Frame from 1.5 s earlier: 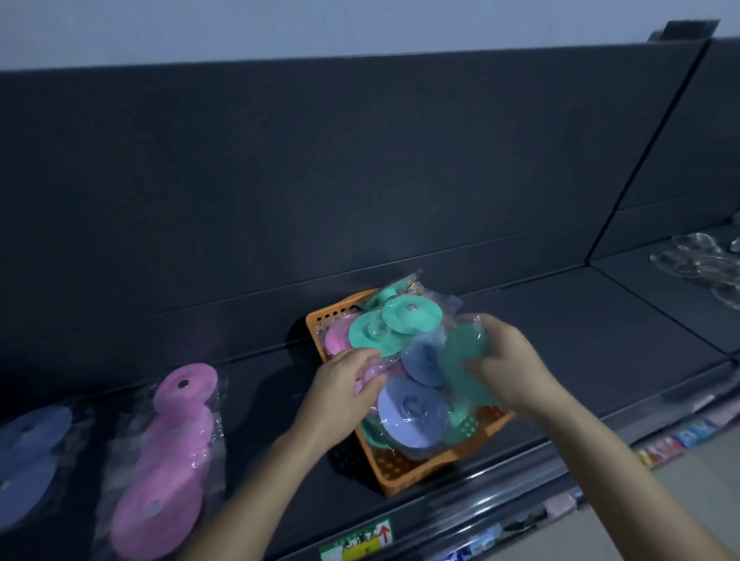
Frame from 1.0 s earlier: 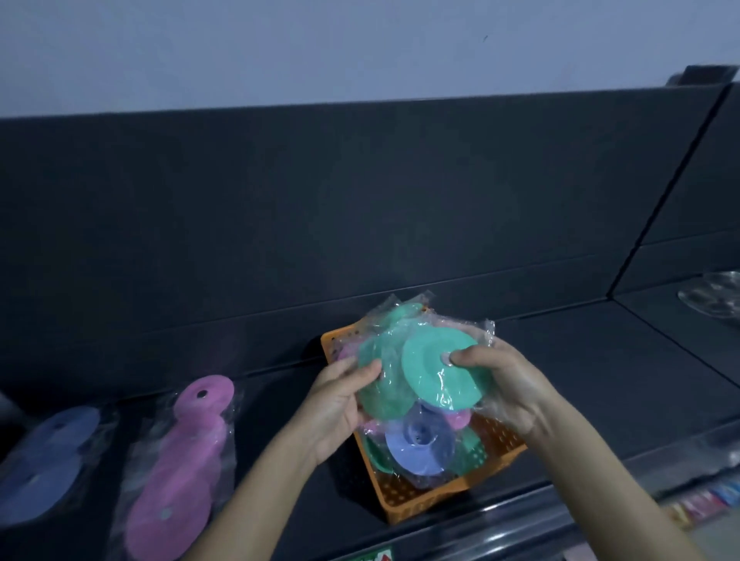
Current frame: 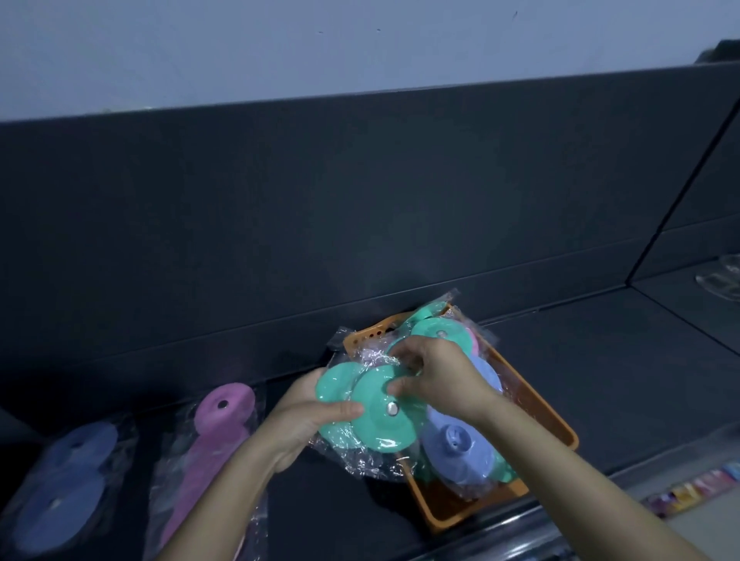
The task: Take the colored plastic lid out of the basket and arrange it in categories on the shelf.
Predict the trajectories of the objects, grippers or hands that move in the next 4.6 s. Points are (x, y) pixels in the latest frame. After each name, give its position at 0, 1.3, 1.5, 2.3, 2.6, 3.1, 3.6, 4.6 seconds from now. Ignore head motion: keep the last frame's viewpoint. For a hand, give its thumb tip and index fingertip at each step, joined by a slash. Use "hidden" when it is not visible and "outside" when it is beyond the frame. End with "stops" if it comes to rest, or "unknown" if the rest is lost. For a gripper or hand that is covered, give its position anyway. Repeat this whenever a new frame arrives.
green lid in clear wrapper: (387, 408) (344, 372) (337, 374) (311, 374) (254, 378) (286, 396) (317, 415) (326, 415)
green lid in clear wrapper: (342, 403) (300, 382) (294, 385) (268, 386) (213, 390) (251, 394) (301, 381) (301, 386)
green lid in clear wrapper: (442, 337) (415, 345) (409, 349) (392, 317) (317, 375) (380, 364) (386, 395) (386, 399)
green lid in clear wrapper: hidden (402, 374) (405, 374) (391, 352) (314, 412) (377, 392) (395, 423) (392, 426)
left hand: (366, 413)/(359, 380) (324, 380)/(315, 362) (315, 382)/(310, 365) (290, 384)/(284, 367) (243, 385)/(228, 376) (271, 400)/(257, 382) (301, 405)/(299, 379) (348, 415)/(330, 372)
right hand: (385, 386)/(389, 353) (417, 353)/(434, 355) (412, 351)/(427, 352) (400, 330)/(413, 325) (324, 390)/(334, 381) (386, 375)/(398, 373) (399, 396)/(403, 391) (401, 404)/(405, 404)

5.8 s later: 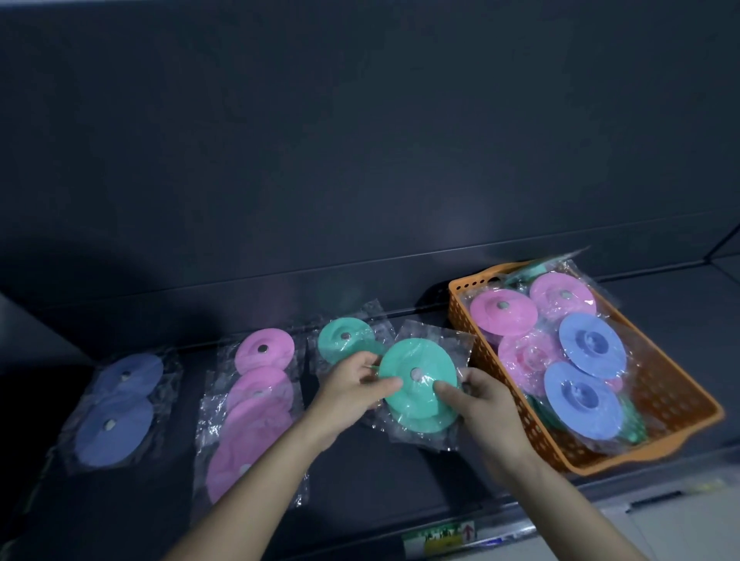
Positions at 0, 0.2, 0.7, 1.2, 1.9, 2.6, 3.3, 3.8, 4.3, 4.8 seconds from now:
green lid in clear wrapper: (416, 375) (402, 382) (382, 417) (379, 396) (379, 394) (374, 391) stops
green lid in clear wrapper: (422, 411) (432, 407) (441, 350) (387, 434) (390, 443) (383, 439) (381, 437) (379, 432) (379, 433) (383, 448)
left hand: (397, 377)/(392, 370) (362, 392)/(358, 386) (349, 391)/(359, 385) (355, 401)/(350, 379) (352, 383)/(358, 369) (335, 349)/(336, 341) (306, 340)/(317, 344) (378, 404)/(366, 359) (384, 436)/(357, 357) (405, 393)/(391, 341)
right hand: (432, 384)/(436, 387) (446, 378)/(435, 390) (473, 370)/(452, 335) (403, 479)/(384, 482) (375, 426)/(404, 369) (378, 419)/(400, 371) (408, 399)/(408, 390) (410, 395)/(401, 395) (419, 403)/(406, 401) (445, 378)/(445, 371)

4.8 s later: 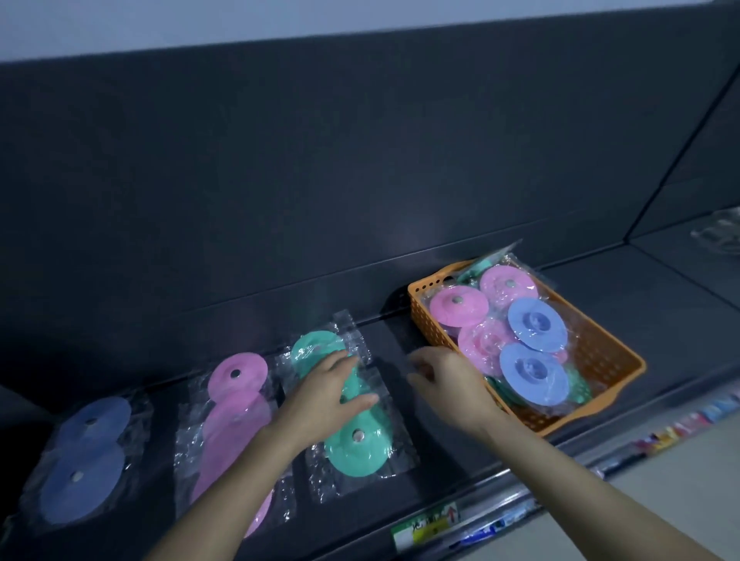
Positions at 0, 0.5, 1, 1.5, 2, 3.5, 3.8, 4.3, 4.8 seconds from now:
green lid in clear wrapper: (481, 266) (481, 266) (488, 259) (488, 254) (433, 321) (349, 400) stops
blue lids in clear wrappers: (536, 324) (535, 312) (538, 316) (548, 322) (560, 328) stops
left hand: (376, 391)/(359, 346) (446, 333)/(437, 301) (503, 258)/(481, 229) (486, 246)/(481, 252) (467, 343)/(444, 340) (402, 390)/(379, 348) (465, 318)/(456, 287) (491, 321)/(448, 268) (485, 322)/(447, 271)
right hand: (412, 372)/(411, 366) (527, 326)/(518, 318) (522, 337)/(535, 323) (545, 277)/(536, 275) (470, 321)/(459, 307) (428, 363)/(416, 328) (489, 310)/(481, 285) (496, 305)/(504, 279) (523, 289)/(507, 282)

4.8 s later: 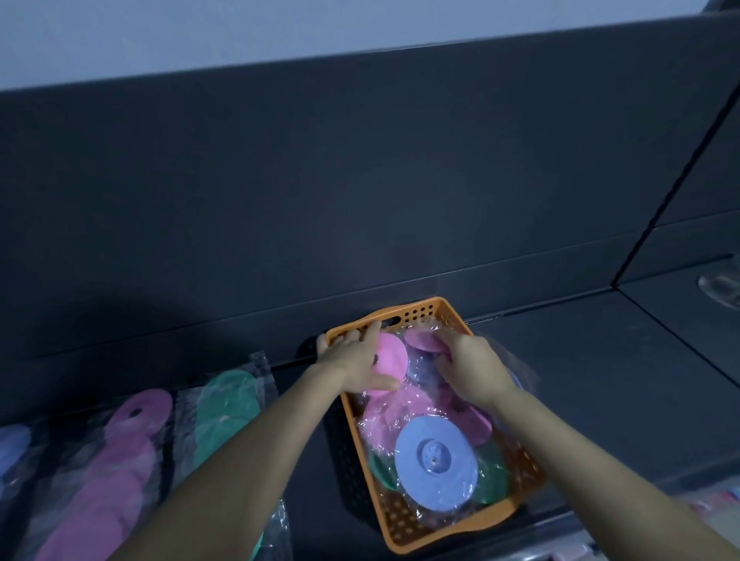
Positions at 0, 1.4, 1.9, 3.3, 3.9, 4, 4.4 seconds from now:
pink lid in clear wrapper: (386, 361) (315, 353) (268, 359) (335, 363) (337, 354) (337, 349) (337, 339)
pink lid in clear wrapper: (427, 340) (340, 416) (297, 409) (363, 405) (368, 387) (368, 383) (367, 376)
pink lid in clear wrapper: (395, 418) (395, 418) (373, 427) (472, 391) (478, 360) (479, 360) (470, 343)
left hand: (401, 384)/(374, 316) (311, 363)/(314, 356) (277, 381)/(261, 368) (330, 382)/(331, 381) (327, 369)/(339, 363) (326, 366)/(335, 362) (327, 355)/(335, 349)
right hand: (446, 349)/(433, 337) (357, 393)/(356, 371) (359, 389)/(353, 360) (472, 387)/(488, 370) (498, 354)/(515, 347) (496, 348)/(516, 346) (496, 323)/(503, 333)

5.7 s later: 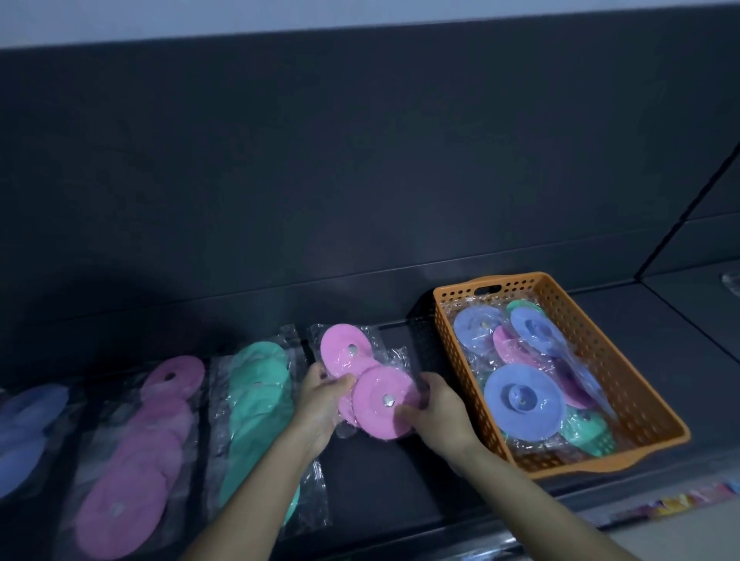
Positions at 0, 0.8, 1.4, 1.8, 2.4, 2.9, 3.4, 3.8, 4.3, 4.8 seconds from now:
pink lid in clear wrapper: (386, 401) (378, 391) (388, 398) (375, 424) (372, 421) stops
blue lids in clear wrappers: (539, 332) (539, 332) (539, 332) (539, 332) (539, 332) (539, 332) (539, 332) (539, 332) (534, 323) (564, 314)
left hand: (351, 378)/(344, 369) (323, 371)/(333, 349) (345, 369)/(353, 346) (349, 389)/(355, 373) (370, 394)/(362, 362) (367, 423)/(362, 364) (424, 391)/(423, 339) (477, 367)/(479, 333) (494, 346)/(494, 329) (493, 339)/(493, 319)
right hand: (396, 412)/(418, 375) (387, 389)/(398, 386) (419, 389)/(409, 394) (414, 403)/(407, 416) (415, 407)/(404, 416) (404, 418)/(407, 422) (488, 358)/(490, 339) (614, 388)/(604, 391) (540, 352)/(533, 317) (553, 327)/(557, 308)

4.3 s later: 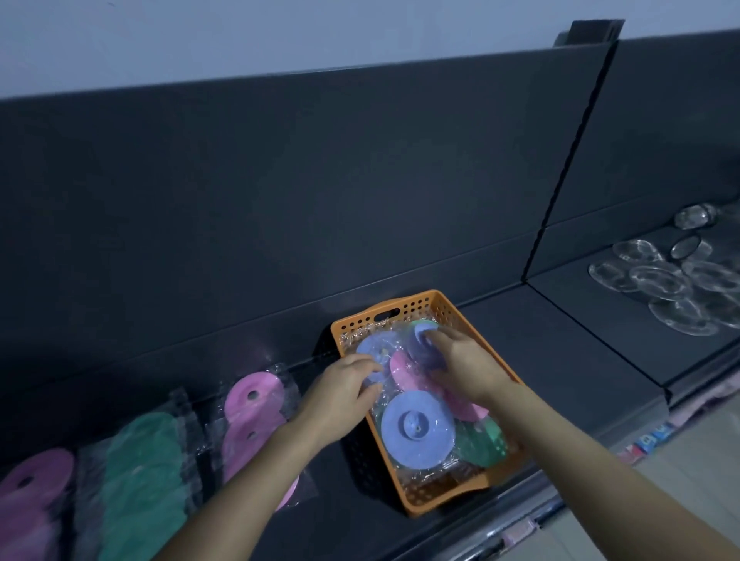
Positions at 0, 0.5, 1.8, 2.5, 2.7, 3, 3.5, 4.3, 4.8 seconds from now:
blue lids in clear wrappers: (425, 342) (449, 330) (259, 361) (274, 366) (277, 367) (285, 377) (285, 393) (174, 440) (56, 507)
blue lid in clear wrapper: (378, 352) (378, 352) (373, 357) (425, 285) (457, 270) (424, 398) (420, 420) (276, 394) (208, 420)
blue lid in clear wrapper: (416, 428) (416, 428) (416, 428) (416, 428) (416, 428) (416, 428) (426, 450) (259, 418) (169, 445)
left hand: (380, 377)/(383, 358) (381, 369)/(382, 347) (248, 357)/(241, 347) (260, 360)/(260, 346) (262, 361)/(264, 349) (272, 372)/(271, 356) (273, 392)/(280, 370) (172, 440)/(175, 421) (44, 510)/(44, 491)
right hand: (434, 371)/(425, 336) (440, 344)/(444, 324) (378, 346)/(387, 346) (441, 271)/(441, 268) (472, 266)/(469, 260) (425, 386)/(434, 381) (409, 428)/(416, 368) (280, 388)/(281, 381) (208, 420)/(214, 410)

